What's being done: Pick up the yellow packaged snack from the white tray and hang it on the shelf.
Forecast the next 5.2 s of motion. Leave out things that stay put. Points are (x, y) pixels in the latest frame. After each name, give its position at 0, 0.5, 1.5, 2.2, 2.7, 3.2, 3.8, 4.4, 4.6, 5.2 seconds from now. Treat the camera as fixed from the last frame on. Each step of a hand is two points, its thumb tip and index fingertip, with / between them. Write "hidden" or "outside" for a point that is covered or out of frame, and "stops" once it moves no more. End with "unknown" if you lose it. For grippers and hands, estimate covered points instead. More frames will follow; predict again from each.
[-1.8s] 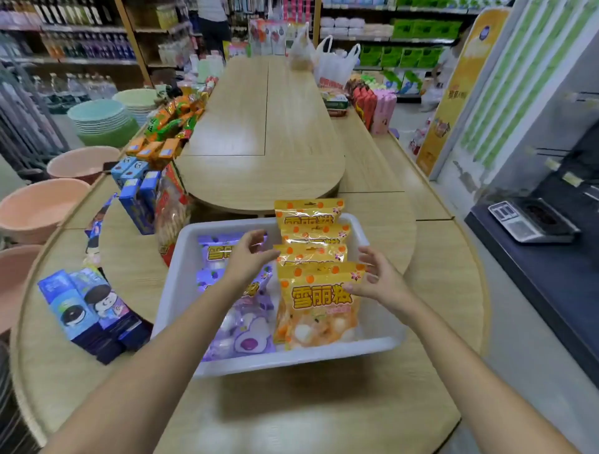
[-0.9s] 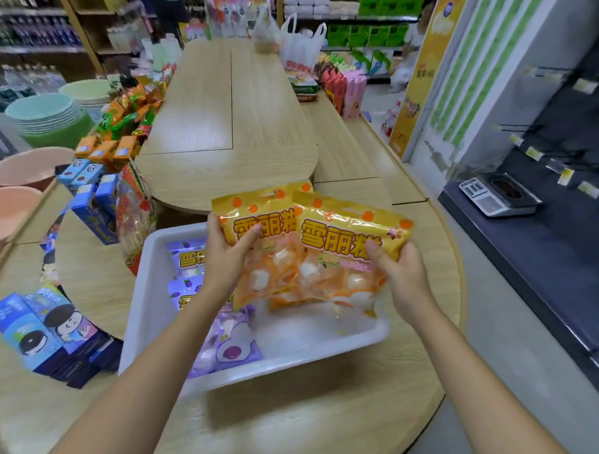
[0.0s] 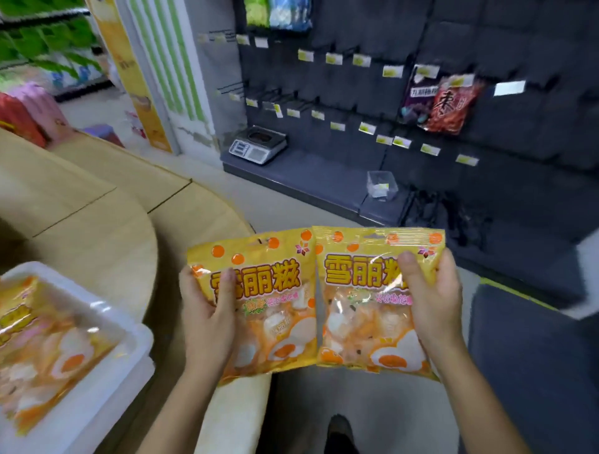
yellow marshmallow bag: (374, 300) (404, 168) (372, 6) outside outside outside outside outside outside hidden
yellow marshmallow bag: (262, 303) (323, 188) (331, 27) outside outside outside outside outside outside outside
left hand: (226, 267)/(213, 263) (301, 155)/(299, 158) outside outside outside outside outside outside outside outside
right hand: (404, 251)/(410, 250) (421, 140)/(422, 137) outside outside outside outside outside outside outside outside

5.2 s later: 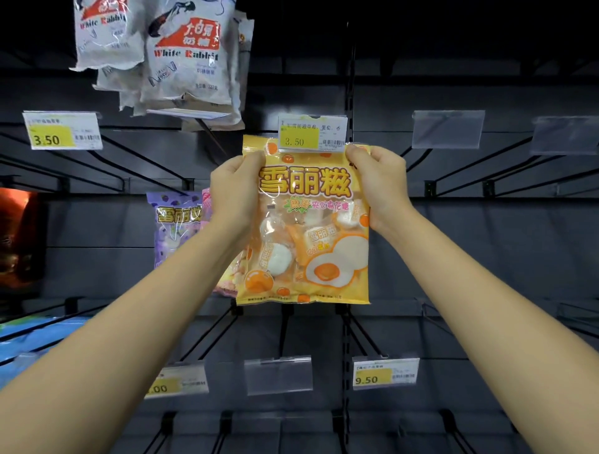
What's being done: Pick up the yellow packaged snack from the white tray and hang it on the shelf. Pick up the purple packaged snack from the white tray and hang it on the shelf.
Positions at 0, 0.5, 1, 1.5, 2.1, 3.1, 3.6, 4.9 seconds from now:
yellow marshmallow bag: (304, 221) (304, 231) (310, 228) (309, 232) (291, 320) hidden hidden hidden
left hand: (264, 160)/(259, 177) (263, 168)/(263, 187) (297, 278)/(279, 226) (292, 272)/(278, 235) outside unknown
right hand: (346, 152)/(345, 157) (346, 167)/(345, 182) (330, 256)/(347, 215) (339, 255)/(348, 229) outside unknown

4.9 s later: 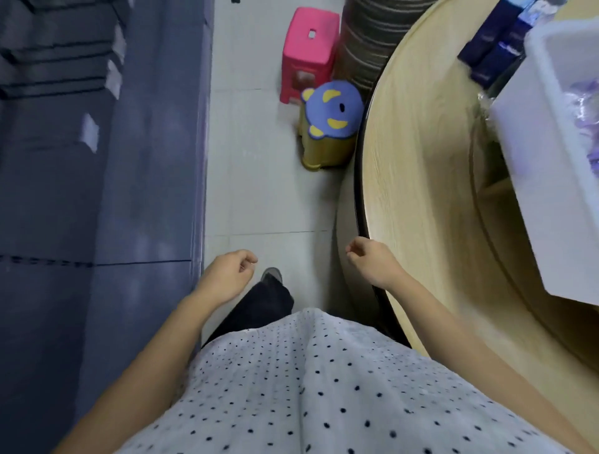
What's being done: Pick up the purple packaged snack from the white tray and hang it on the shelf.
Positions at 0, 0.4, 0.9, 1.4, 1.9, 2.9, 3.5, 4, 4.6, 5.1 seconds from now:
purple marshmallow bag: (585, 126) (585, 126) (585, 126) (585, 126) (585, 120) outside outside (439, 374) outside outside
purple marshmallow bag: hidden outside outside outside outside outside (493, 266) (277, 438) outside hidden
left hand: (252, 260)/(257, 258) (302, 168)/(306, 173) (538, 25)/(557, 24) outside outside outside outside (510, 413)/(529, 411) outside unknown
right hand: (350, 252)/(347, 251) (380, 225)/(373, 226) (519, 86)/(518, 77) outside outside outside (551, 381)/(536, 389) outside outside unknown

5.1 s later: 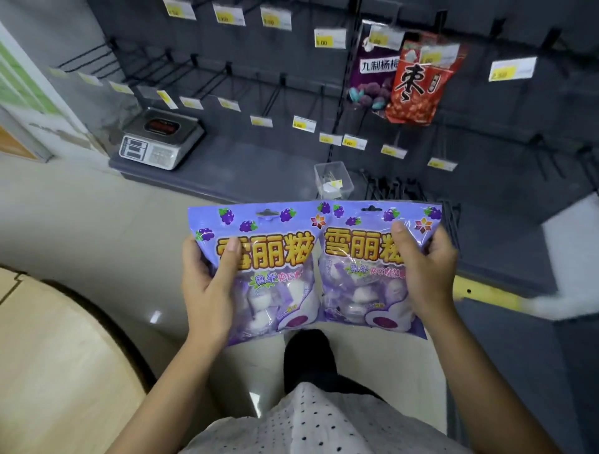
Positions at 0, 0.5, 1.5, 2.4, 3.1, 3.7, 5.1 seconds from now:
purple marshmallow bag: (264, 271) (215, 67) outside outside outside outside outside
purple marshmallow bag: (374, 267) (295, 43) outside outside outside outside outside
left hand: (231, 240)/(223, 238) (183, 40)/(178, 33) outside outside outside outside outside
right hand: (398, 226)/(402, 233) (312, 7)/(315, 5) outside outside outside outside outside

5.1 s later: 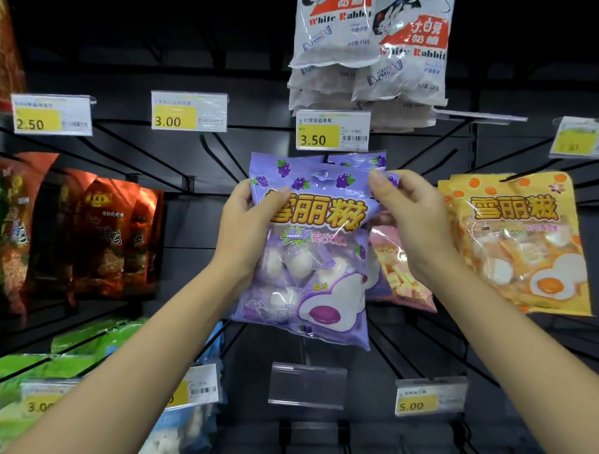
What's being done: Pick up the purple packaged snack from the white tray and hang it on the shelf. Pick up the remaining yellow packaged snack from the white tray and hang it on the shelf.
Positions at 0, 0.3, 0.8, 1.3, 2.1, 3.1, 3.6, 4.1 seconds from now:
purple marshmallow bag: (309, 251) (330, 253) (325, 221) (324, 229) (322, 248) hidden hidden hidden
left hand: (282, 190)/(282, 190) (274, 174)/(283, 188) (277, 145)/(288, 157) (304, 235)/(277, 201) (275, 296)/(281, 289) unknown
right hand: (370, 173)/(366, 184) (368, 169)/(367, 189) (368, 145)/(364, 161) (355, 205)/(369, 194) (389, 278)/(381, 278) unknown

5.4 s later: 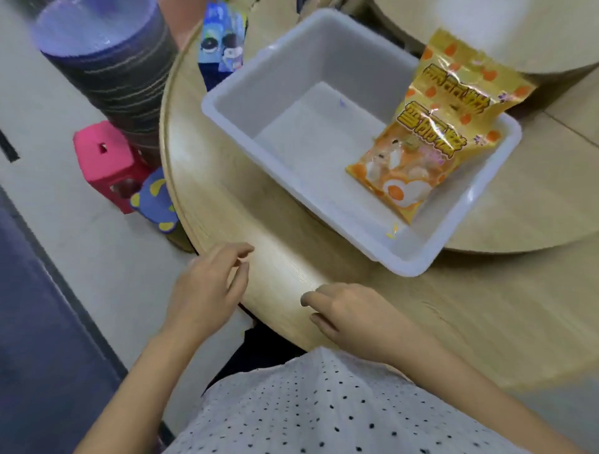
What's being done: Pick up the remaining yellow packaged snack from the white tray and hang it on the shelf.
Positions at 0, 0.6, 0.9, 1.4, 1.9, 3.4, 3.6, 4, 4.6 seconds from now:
yellow marshmallow bag: (418, 154) (418, 154) (410, 156) (411, 149) (410, 154) outside outside outside hidden
yellow marshmallow bag: (463, 82) (463, 82) (455, 93) (435, 88) (431, 86) outside outside outside hidden
left hand: (245, 255)/(250, 242) (417, 89)/(421, 52) (441, 93)/(426, 54) (408, 73)/(403, 61) (406, 89)/(410, 85) outside outside outside unknown
right hand: (310, 305)/(306, 294) (446, 152)/(496, 119) (423, 161)/(481, 132) (415, 171)/(486, 122) (443, 133)/(458, 128) outside unknown

